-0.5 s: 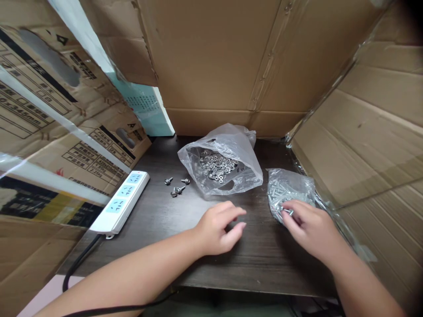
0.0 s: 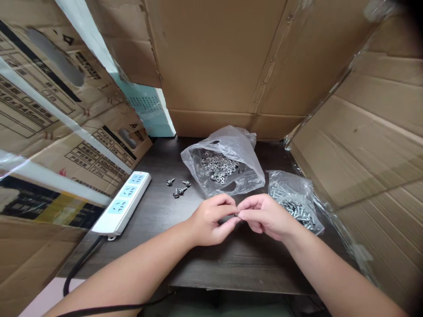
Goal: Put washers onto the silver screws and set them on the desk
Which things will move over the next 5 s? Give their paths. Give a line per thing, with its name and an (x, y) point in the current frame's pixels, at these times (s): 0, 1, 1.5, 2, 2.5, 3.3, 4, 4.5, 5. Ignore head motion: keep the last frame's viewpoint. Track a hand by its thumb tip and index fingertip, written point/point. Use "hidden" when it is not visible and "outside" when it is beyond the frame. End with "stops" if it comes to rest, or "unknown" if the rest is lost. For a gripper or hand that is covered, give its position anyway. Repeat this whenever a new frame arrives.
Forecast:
silver screw: (237, 214) (202, 170) (203, 171) (209, 176) (208, 175) (207, 174) (216, 184) (224, 191) (234, 200)
flat silver washer: hidden hidden hidden (215, 175) (212, 174) (208, 174) (217, 184) (223, 191) (233, 199)
small silver lock washer: hidden hidden hidden hidden hidden hidden hidden (240, 192) (242, 202)
left hand: (237, 220)/(243, 214) (201, 175)/(202, 173) (203, 175)/(203, 174) (208, 181)/(210, 180) (207, 178)/(208, 177) (209, 175)/(206, 172) (218, 186)/(219, 180) (224, 192)/(224, 185) (231, 202)/(234, 199)

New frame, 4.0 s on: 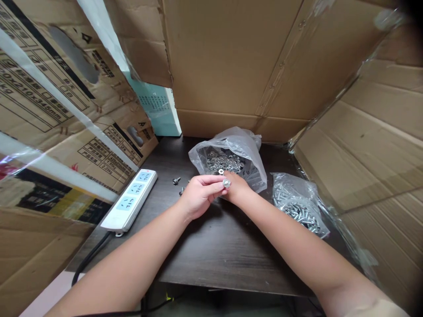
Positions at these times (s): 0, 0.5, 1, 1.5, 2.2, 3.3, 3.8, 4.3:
silver screw: (225, 183) (233, 190) (242, 200) (243, 201) stops
flat silver washer: (226, 183) (232, 190) (240, 199) (242, 200) stops
small silver lock washer: hidden (249, 192) (250, 202) (247, 202) (246, 202) (249, 203) stops
left hand: (228, 185)/(228, 180) (234, 191)/(232, 185) (239, 201)/(241, 199) (241, 203)/(243, 201) stops
right hand: (220, 185)/(220, 183) (247, 192)/(245, 190) (252, 203)/(248, 198) (249, 206)/(246, 201) (249, 203)/(244, 200) (253, 196)/(244, 197) (250, 204)/(246, 213) (251, 202)/(251, 217)

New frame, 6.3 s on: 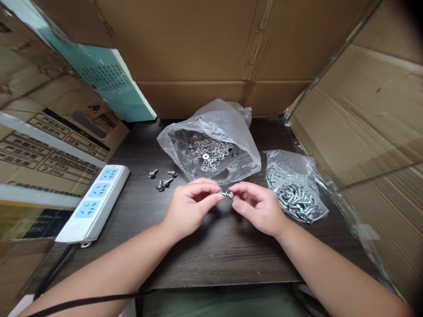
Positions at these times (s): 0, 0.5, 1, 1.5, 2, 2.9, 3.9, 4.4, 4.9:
right hand: (232, 203)/(230, 196) (232, 201)/(230, 192) (232, 199)/(230, 197) (231, 199)/(230, 201) (231, 197)/(234, 209) (230, 203)/(229, 198) (229, 206)/(229, 197) (230, 204)/(229, 196) (232, 198)/(234, 209)

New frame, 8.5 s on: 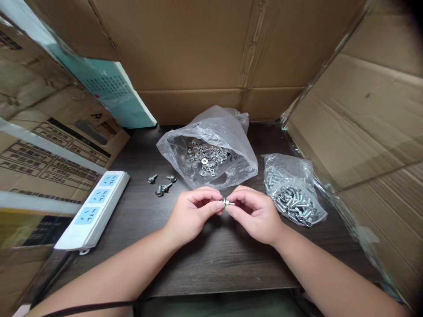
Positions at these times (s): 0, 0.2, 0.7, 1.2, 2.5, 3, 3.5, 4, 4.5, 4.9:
silver screw: (227, 203) (226, 202) (225, 204) (226, 203) (226, 207) (227, 204) (226, 207) (228, 215) (229, 206) (227, 208)
flat silver washer: (225, 203) (226, 202) (225, 204) (225, 203) (226, 207) (225, 203) (226, 207) (229, 215) (227, 206) (227, 208)
small silver lock washer: (227, 203) (228, 203) (227, 204) (227, 203) (227, 207) (227, 204) (227, 207) (230, 215) (229, 206) (228, 208)
left hand: (226, 205)/(224, 203) (226, 206)/(224, 204) (226, 207)/(225, 204) (226, 207)/(226, 204) (226, 210)/(227, 210) (226, 207)/(226, 205) (225, 210)/(227, 209) (223, 218)/(232, 219) (226, 209)/(225, 209) (223, 212)/(229, 211)
right hand: (228, 207)/(226, 206) (232, 199)/(233, 215) (230, 201)/(232, 215) (230, 205)/(228, 210) (229, 208)/(229, 215) (229, 206)/(229, 204) (226, 208)/(226, 211) (230, 212)/(229, 219) (230, 211)/(226, 209) (229, 210)/(230, 216)

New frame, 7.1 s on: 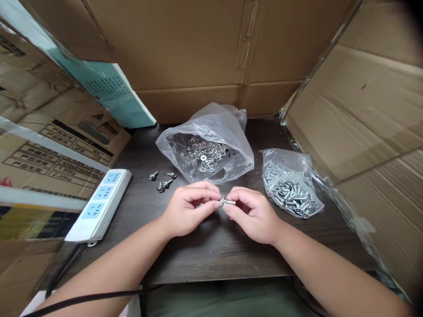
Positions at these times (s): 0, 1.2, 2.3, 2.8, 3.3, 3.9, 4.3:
silver screw: (227, 202) (226, 202) (218, 200) hidden hidden hidden hidden
left hand: (221, 205)/(224, 203) (219, 207)/(224, 206) (214, 205)/(221, 197) (164, 177)/(162, 177) (168, 176)/(162, 180) (193, 199)/(197, 197) (284, 207)/(273, 206)
right hand: (225, 207)/(225, 211) (226, 206)/(223, 207) (222, 198)/(217, 198) (227, 200)/(223, 198) (226, 199)/(222, 196) (303, 187)/(299, 187) (319, 187)/(316, 184)

